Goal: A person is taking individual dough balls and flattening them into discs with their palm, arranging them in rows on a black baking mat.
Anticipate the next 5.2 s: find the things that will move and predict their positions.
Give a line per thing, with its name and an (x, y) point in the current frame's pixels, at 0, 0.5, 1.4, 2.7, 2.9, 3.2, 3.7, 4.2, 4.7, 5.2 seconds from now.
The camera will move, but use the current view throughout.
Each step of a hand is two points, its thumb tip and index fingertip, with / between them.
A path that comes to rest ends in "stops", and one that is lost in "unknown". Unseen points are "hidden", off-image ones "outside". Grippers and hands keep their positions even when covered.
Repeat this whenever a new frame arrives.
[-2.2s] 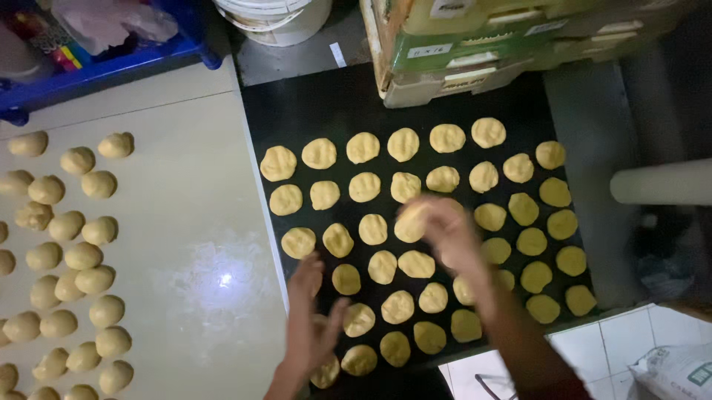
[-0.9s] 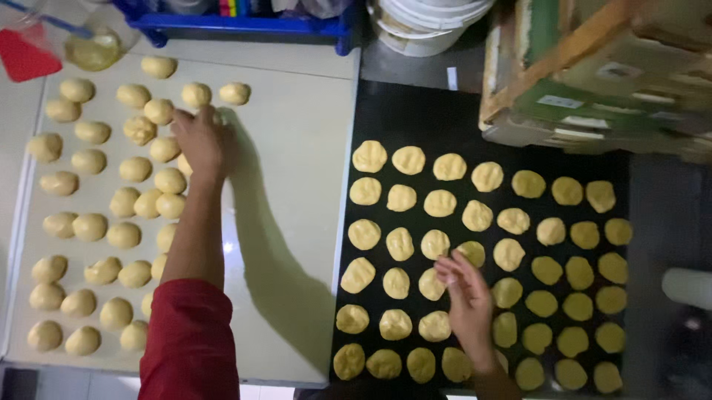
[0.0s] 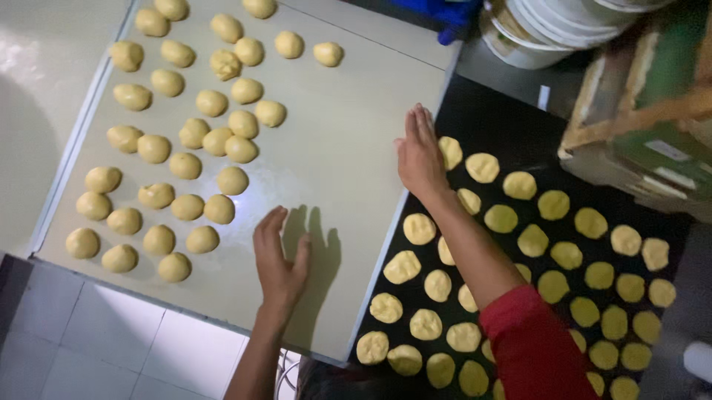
yellow dough piece: (403, 163) (409, 134) stops
yellow dough piece: (269, 112) (311, 131) (389, 164) (394, 168) stops
yellow dough piece: (240, 149) (240, 149) hidden hidden (377, 274) (376, 261) (374, 240) stops
yellow dough piece: (231, 180) (231, 180) (231, 180) (231, 180) (231, 180) (272, 207) (346, 257) (352, 266) (359, 275) (359, 275)
yellow dough piece: (201, 239) (201, 239) (201, 239) (201, 239) (201, 239) (201, 239) (201, 239) (215, 248) (230, 257) hidden
left hand: (303, 236)/(284, 209) (273, 111)/(271, 108) (253, 121)/(247, 122) (308, 214)/(296, 205) (377, 306)/(374, 268) (255, 203)/(238, 171) (332, 263)/(339, 250) (238, 253)/(212, 227) (232, 276)/(224, 260) (275, 295)/(255, 272)
right hand: (398, 139)/(409, 113) (449, 117)/(477, 94) (356, 204)/(379, 160) (407, 220)/(407, 198) (364, 272)/(359, 245) (348, 271)/(362, 232) (389, 272)/(387, 246) (334, 321)/(341, 280) (399, 291)/(398, 259) (333, 341)/(328, 309)

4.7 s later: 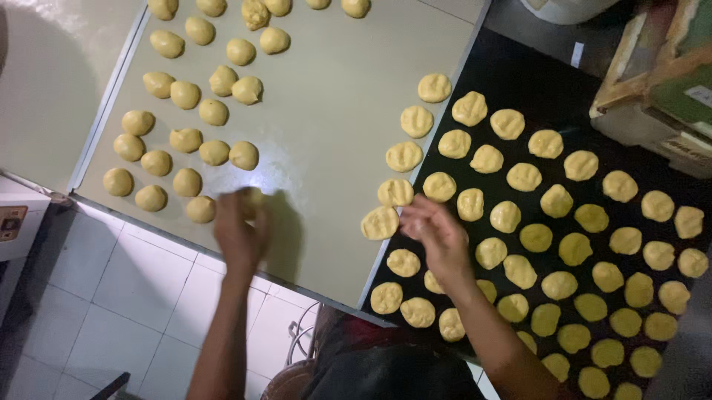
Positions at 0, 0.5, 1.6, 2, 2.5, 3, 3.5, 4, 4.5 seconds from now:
yellow dough piece: (254, 200) hidden (364, 248) stops
yellow dough piece: (244, 156) (244, 156) (320, 244) (347, 276) (341, 282) (350, 279) stops
yellow dough piece: (200, 209) (200, 209) (200, 209) (201, 210) (220, 250) (266, 317) (262, 312) (240, 303) (314, 238)
left hand: (256, 210)/(250, 192) (297, 228)/(279, 203) (283, 285)/(254, 266) (215, 220)/(181, 206) (224, 253)/(211, 253) (270, 326)/(258, 320) (266, 321)/(255, 314) (242, 308)/(228, 301) (248, 256)/(230, 218)
right hand: (419, 223)/(419, 195) (351, 275)/(347, 244) (337, 295)/(325, 273) (331, 331)/(317, 282) (326, 341)/(324, 292) (345, 309)/(350, 262) (352, 281)/(360, 233) (360, 224)/(373, 190) (293, 237)/(296, 216)

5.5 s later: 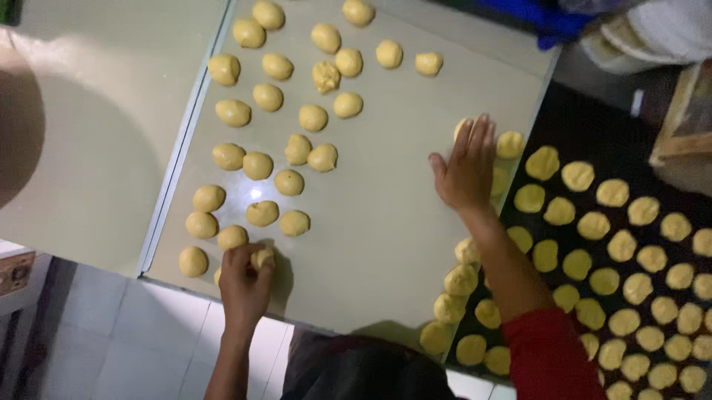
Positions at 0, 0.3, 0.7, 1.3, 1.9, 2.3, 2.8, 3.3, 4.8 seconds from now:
yellow dough piece: (263, 259) (275, 223) (445, 187) (465, 160) (459, 165) stops
yellow dough piece: (428, 63) (428, 63) (428, 63) (445, 138) (461, 212) (448, 214) (409, 230) hidden (447, 200)
yellow dough piece: (388, 53) (388, 53) (388, 53) (388, 53) (388, 53) (388, 53) (388, 53) (388, 53) (425, 175)
left hand: (270, 262)/(264, 247) (284, 225)/(273, 206) (409, 223)/(412, 183) (438, 67)/(448, 57) (435, 219)/(432, 182) (363, 220)/(357, 195) (411, 245)/(415, 235) (396, 258)/(391, 223) (437, 187)/(438, 148)
right hand: (432, 155)/(468, 120) (504, 116)/(516, 94) (446, 199)/(448, 175) (429, 189)/(457, 146) (465, 219)/(475, 195) (467, 220)/(468, 197) (459, 243)/(458, 223) (448, 219)/(449, 194) (463, 212)/(457, 192)

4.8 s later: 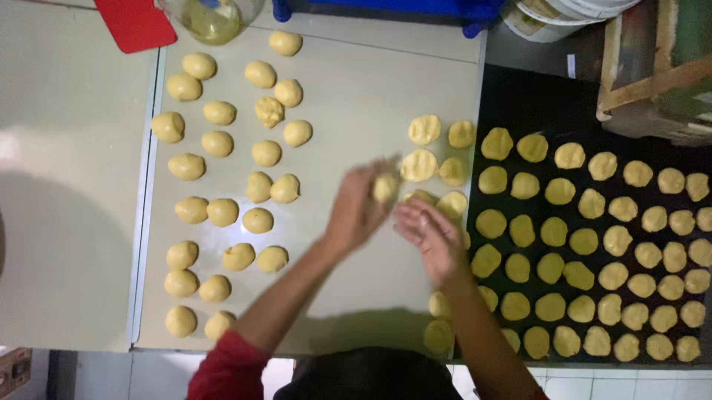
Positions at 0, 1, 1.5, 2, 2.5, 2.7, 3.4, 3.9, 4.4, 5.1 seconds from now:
yellow dough piece: (385, 187) (428, 238) (405, 242) (413, 243) stops
yellow dough piece: (271, 259) (271, 259) (275, 256) (385, 332) (400, 285) (408, 282) stops
yellow dough piece: (238, 257) (238, 257) (238, 257) (238, 257) (238, 257) (243, 254) (422, 316) (406, 322) stops
yellow dough piece: (219, 324) (219, 324) (219, 324) (219, 324) (219, 324) (219, 324) (219, 324) (219, 324) (220, 320) (363, 360)
left hand: (391, 200)/(382, 163) (304, 304)/(269, 278) (287, 277)/(271, 256) (385, 372)/(387, 337) (268, 323)/(246, 304) (269, 290)/(253, 269) (337, 370)/(326, 338) (257, 357)/(233, 340) (234, 336)/(213, 323) (371, 393)/(371, 358)
right hand: (423, 217)/(416, 198) (429, 261)/(430, 243) (382, 290)/(395, 247) (376, 343)/(373, 324) (375, 335)/(398, 292) (387, 325)/(404, 279) (420, 344)/(423, 317) (389, 366)/(406, 331) (376, 360)/(395, 317) (367, 375)/(370, 337)

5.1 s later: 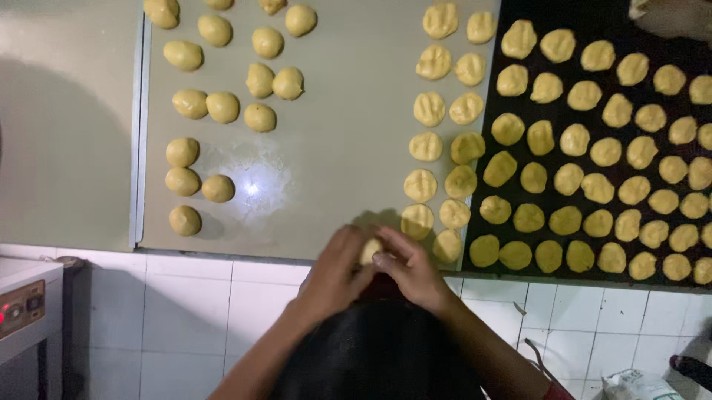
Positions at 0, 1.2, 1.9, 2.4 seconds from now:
yellow dough piece: (370, 251) outside (396, 5) (396, 5)
yellow dough piece: (218, 188) (218, 188) (217, 186) (313, 210)
left hand: (379, 265)/(380, 230) (278, 261)/(256, 244) (238, 198)/(211, 175) (307, 212)/(287, 170)
right hand: (376, 256)/(379, 223) outside outside (289, 190)/(286, 170)

